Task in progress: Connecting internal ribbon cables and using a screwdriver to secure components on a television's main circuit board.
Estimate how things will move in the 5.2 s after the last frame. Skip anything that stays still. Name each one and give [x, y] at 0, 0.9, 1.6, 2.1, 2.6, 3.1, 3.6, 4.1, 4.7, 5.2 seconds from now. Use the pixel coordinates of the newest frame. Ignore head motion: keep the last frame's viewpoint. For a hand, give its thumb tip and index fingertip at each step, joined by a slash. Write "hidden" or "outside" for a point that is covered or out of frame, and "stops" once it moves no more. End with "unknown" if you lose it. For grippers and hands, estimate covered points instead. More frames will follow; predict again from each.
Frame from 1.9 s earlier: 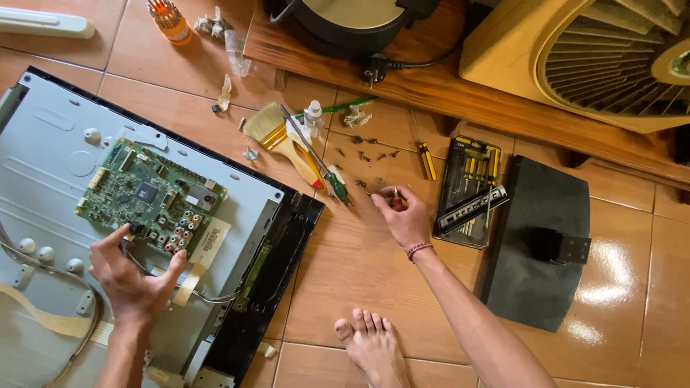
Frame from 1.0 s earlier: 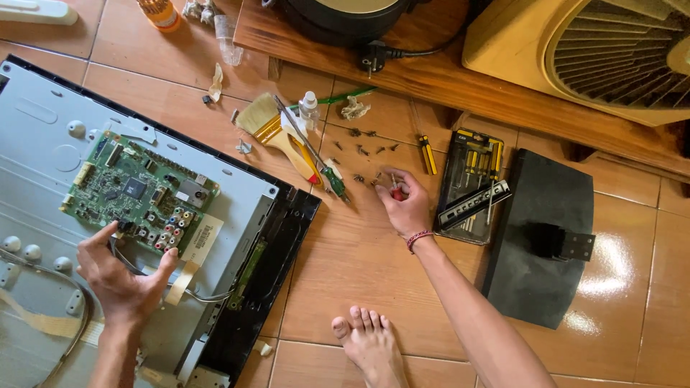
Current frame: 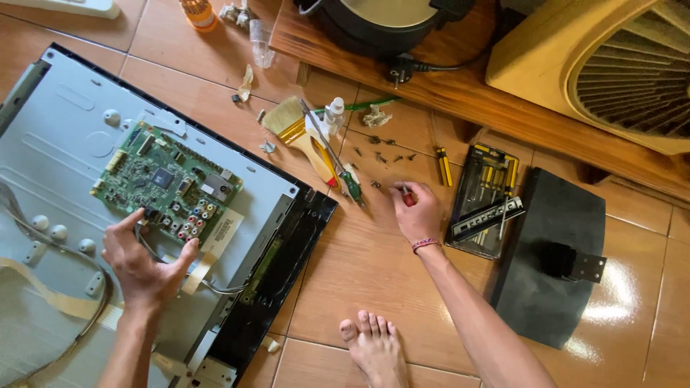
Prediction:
small red-handled screwdriver: [408, 197] [239, 157] [149, 121] [145, 127] [145, 133] [148, 134] [134, 124] [129, 123] stops
green main circuit board: [167, 184] [160, 196] [150, 199] [149, 201] [148, 201] [148, 200] [144, 201] [147, 200] stops
left hand: [192, 241]/[141, 211] [198, 252]/[138, 222] [189, 257]/[134, 227] [189, 257]/[134, 226] [187, 258]/[132, 228] [186, 259]/[133, 228] [183, 259]/[129, 227] [184, 259]/[130, 228] [186, 259]/[133, 228] [190, 259]/[135, 232]
right hand: [391, 192]/[394, 187] [219, 167]/[212, 158] [140, 133]/[118, 124] [130, 143]/[109, 126] [135, 137]/[126, 140] [141, 142]/[144, 140] [134, 133]/[149, 141] [135, 137]/[143, 140] [126, 141]/[120, 136] [126, 140]/[120, 136]

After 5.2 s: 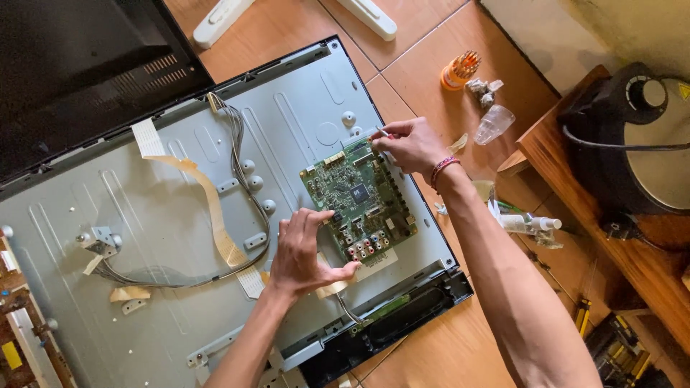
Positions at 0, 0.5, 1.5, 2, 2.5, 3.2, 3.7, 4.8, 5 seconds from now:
right hand: [378, 143]/[373, 137] [375, 149]/[373, 139] [376, 147]/[377, 141] [377, 145]/[377, 140] [376, 144]/[375, 140] [384, 142]/[381, 141] [374, 144]/[376, 139] [375, 150]/[374, 147] [377, 149]/[382, 151]

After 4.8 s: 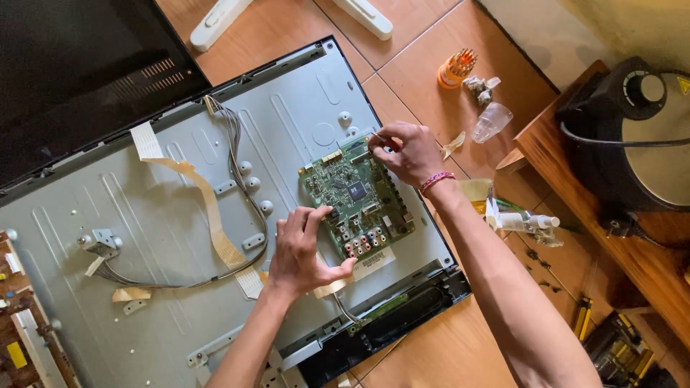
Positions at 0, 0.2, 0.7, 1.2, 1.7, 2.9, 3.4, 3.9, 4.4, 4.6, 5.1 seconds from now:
small red-handled screwdriver: [386, 145] [385, 144] [397, 132] [381, 139] hidden hidden [394, 125] [397, 145] [408, 141] [408, 139] [415, 137]
right hand: [371, 148]/[370, 146] [373, 147]/[378, 149] [390, 141]/[388, 123] [385, 145]/[380, 146] [374, 140]/[373, 135] [377, 138]/[399, 145] [399, 121]/[399, 138] [376, 159]/[389, 159] [379, 153]/[399, 151] [379, 148]/[399, 146] [379, 140]/[402, 141]

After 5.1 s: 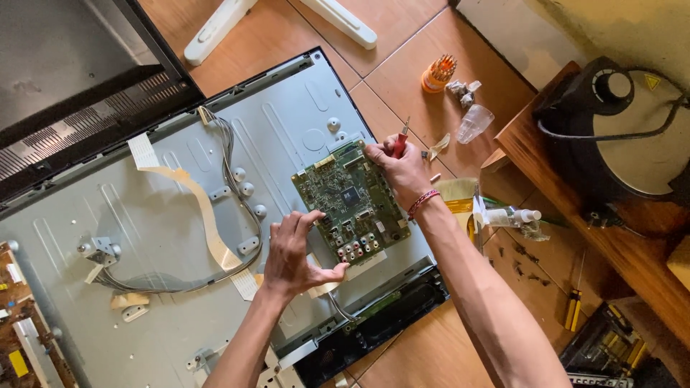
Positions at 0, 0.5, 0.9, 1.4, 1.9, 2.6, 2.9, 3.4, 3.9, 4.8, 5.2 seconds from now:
small red-handled screwdriver: [401, 141] [401, 148] [407, 153] [520, 272] [548, 297] [548, 292] [530, 279] [453, 238] [451, 237] [454, 243] [473, 253]
left hand: [343, 265]/[324, 213] [345, 262]/[325, 211] [343, 261]/[325, 211] [347, 257]/[331, 209] [349, 251]/[334, 207] [356, 255]/[335, 203] [354, 255]/[335, 205] [347, 257]/[328, 208] stops
right hand: [366, 145]/[389, 145] [363, 155]/[392, 152] [376, 157]/[400, 163] [493, 256]/[512, 277] [520, 283]/[537, 305] [514, 276]/[536, 297] [494, 260]/[521, 279] [416, 229]/[444, 245] [416, 226]/[440, 242] [414, 233]/[443, 247] [435, 241]/[462, 255]

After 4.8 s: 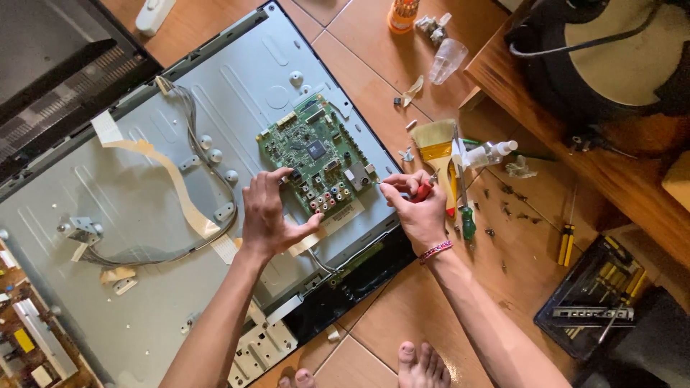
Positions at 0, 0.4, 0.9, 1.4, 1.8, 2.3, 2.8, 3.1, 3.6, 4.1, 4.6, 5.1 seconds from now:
small red-handled screwdriver: [424, 190] [453, 200] [408, 207] [474, 192] [550, 238] [552, 247] [538, 244] [532, 249] [523, 250] [533, 250] [538, 250] [553, 257]
right hand: [382, 184]/[413, 195] [407, 192]/[436, 203] [381, 208]/[387, 200] [428, 182]/[454, 201] [501, 222]/[519, 245] [519, 225]/[520, 245] [512, 236]/[517, 231] [504, 245]/[516, 229] [491, 238]/[498, 235] [504, 239]/[514, 229] [506, 232]/[509, 230] [529, 235]/[524, 234]

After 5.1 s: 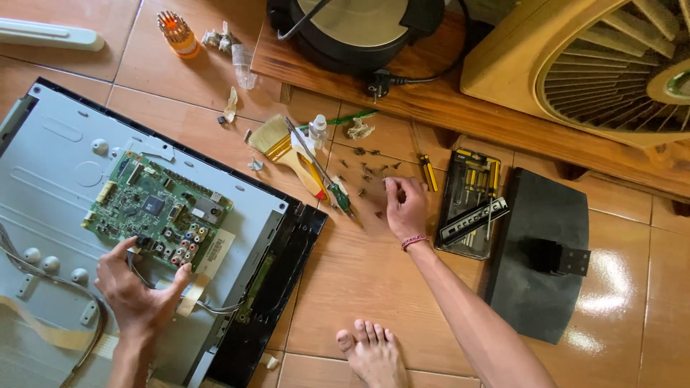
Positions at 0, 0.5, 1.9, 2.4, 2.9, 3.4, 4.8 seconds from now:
small red-handled screwdriver: [400, 194] [401, 195] [385, 191] [394, 195] [410, 187] stops
long green-handled screwdriver: [329, 181] [329, 181] [329, 181] [329, 181] [330, 182] [323, 182] [310, 174]
right hand: [386, 182]/[385, 182] [387, 188]/[390, 183] [367, 192]/[370, 178] [375, 194]/[377, 182] [335, 212]/[346, 196] [329, 201]/[331, 193] [359, 182]/[356, 168]

